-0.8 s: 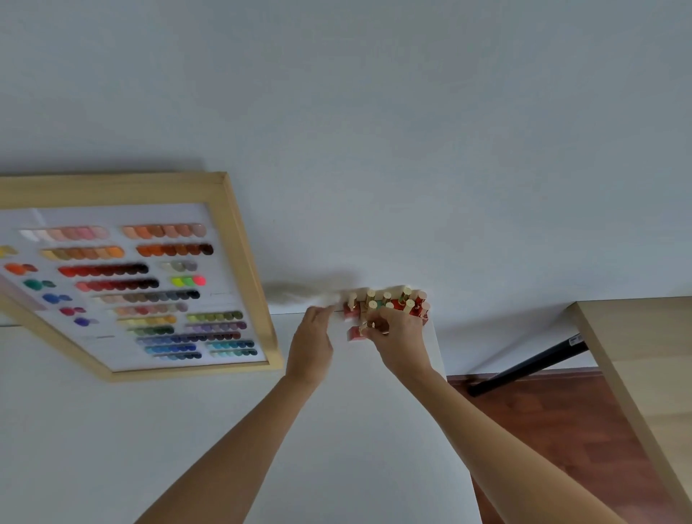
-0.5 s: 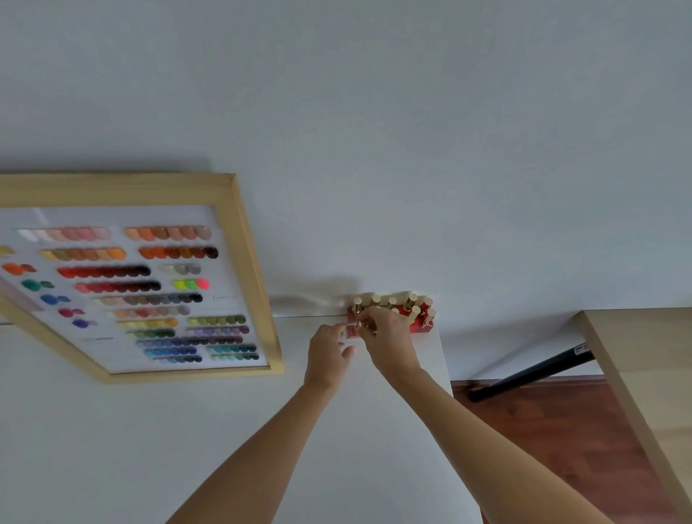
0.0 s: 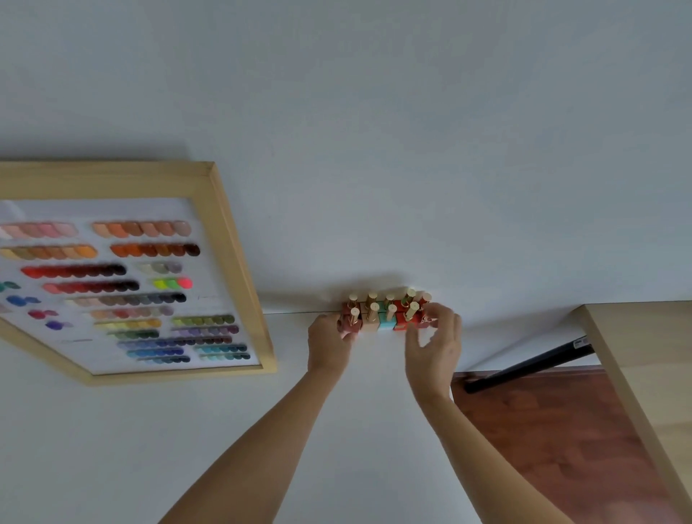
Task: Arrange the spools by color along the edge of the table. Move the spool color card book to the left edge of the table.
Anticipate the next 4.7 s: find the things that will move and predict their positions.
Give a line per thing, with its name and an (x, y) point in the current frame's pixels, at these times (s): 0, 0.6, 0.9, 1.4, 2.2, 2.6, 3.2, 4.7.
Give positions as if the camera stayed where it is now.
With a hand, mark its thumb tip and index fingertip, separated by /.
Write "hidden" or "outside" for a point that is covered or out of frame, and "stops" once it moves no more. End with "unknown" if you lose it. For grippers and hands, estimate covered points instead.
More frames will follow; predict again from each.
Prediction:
red-covered color sample book: hidden hidden hidden outside outside outside outside (32, 305)
left hand: (358, 329)/(350, 334) (359, 327)/(354, 328) (351, 341)/(339, 323) (335, 401)/(318, 354) outside unknown
right hand: (413, 324)/(422, 307) (422, 328)/(419, 321) (431, 339)/(441, 318) (435, 394)/(433, 381) outside outside outside outside

